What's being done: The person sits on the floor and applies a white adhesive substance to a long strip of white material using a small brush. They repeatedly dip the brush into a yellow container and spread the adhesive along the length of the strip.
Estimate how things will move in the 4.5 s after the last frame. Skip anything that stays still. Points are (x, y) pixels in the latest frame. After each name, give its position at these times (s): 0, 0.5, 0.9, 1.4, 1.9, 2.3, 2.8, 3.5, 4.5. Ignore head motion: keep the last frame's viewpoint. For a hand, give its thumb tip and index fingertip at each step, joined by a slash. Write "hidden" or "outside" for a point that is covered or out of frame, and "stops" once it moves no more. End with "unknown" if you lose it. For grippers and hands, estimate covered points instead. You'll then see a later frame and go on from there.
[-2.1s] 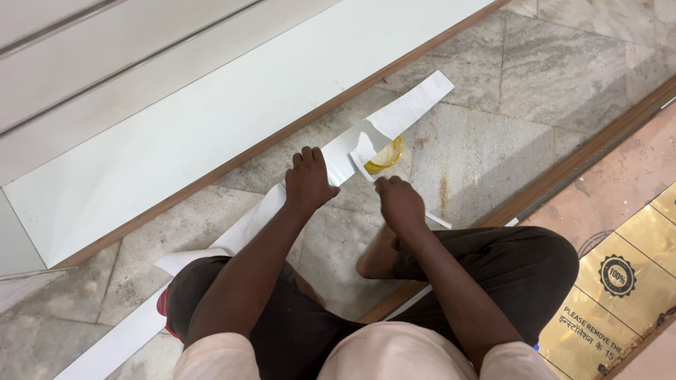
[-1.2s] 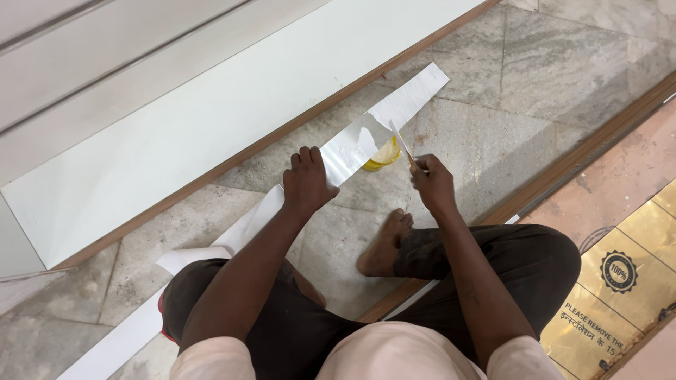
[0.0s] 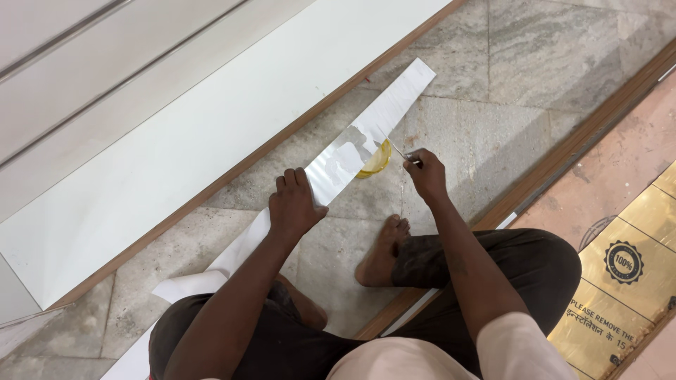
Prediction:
thin glue spreader stick: (414, 165) (405, 153) (394, 159) (373, 185) (397, 179) (413, 174) (386, 176) (414, 149) (406, 157)
right hand: (406, 164)/(409, 160) (393, 154)/(395, 147) (381, 163)/(382, 158) (365, 190)/(368, 184) (390, 181)/(394, 173) (411, 175)/(415, 171) (382, 179)/(380, 169) (408, 153)/(412, 147) (403, 160)/(402, 150)

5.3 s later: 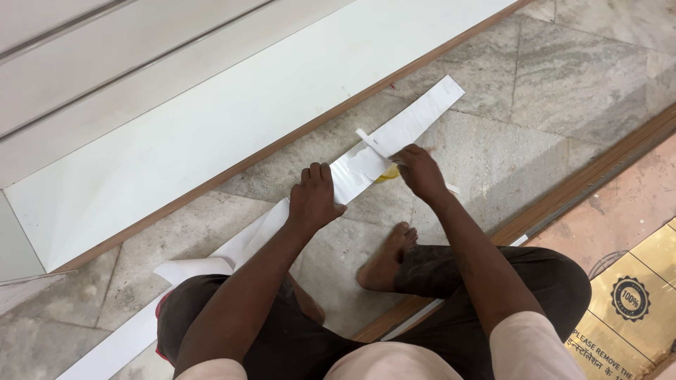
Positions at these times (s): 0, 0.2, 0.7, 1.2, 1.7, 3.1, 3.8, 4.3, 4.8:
long white laminate strip: (345, 177) (345, 175) (345, 175) (345, 175) (344, 173) (340, 167) stops
thin glue spreader stick: (402, 161) (382, 174) (420, 162) (417, 175) (412, 180) (449, 184) (414, 168) (421, 187) (414, 187)
left hand: (341, 209)/(323, 172) (340, 208)/(323, 171) (341, 208)/(323, 169) (342, 207)/(323, 169) (340, 207)/(322, 170) (338, 196)/(315, 145) (347, 190)/(322, 138) (342, 191)/(317, 142) (343, 192)/(318, 142)
right hand: (398, 165)/(392, 158) (384, 174)/(379, 167) (417, 167)/(421, 159) (413, 179)/(413, 170) (410, 174)/(410, 170) (454, 188)/(458, 184) (400, 162)/(401, 161) (419, 192)/(424, 189) (417, 190)/(417, 186)

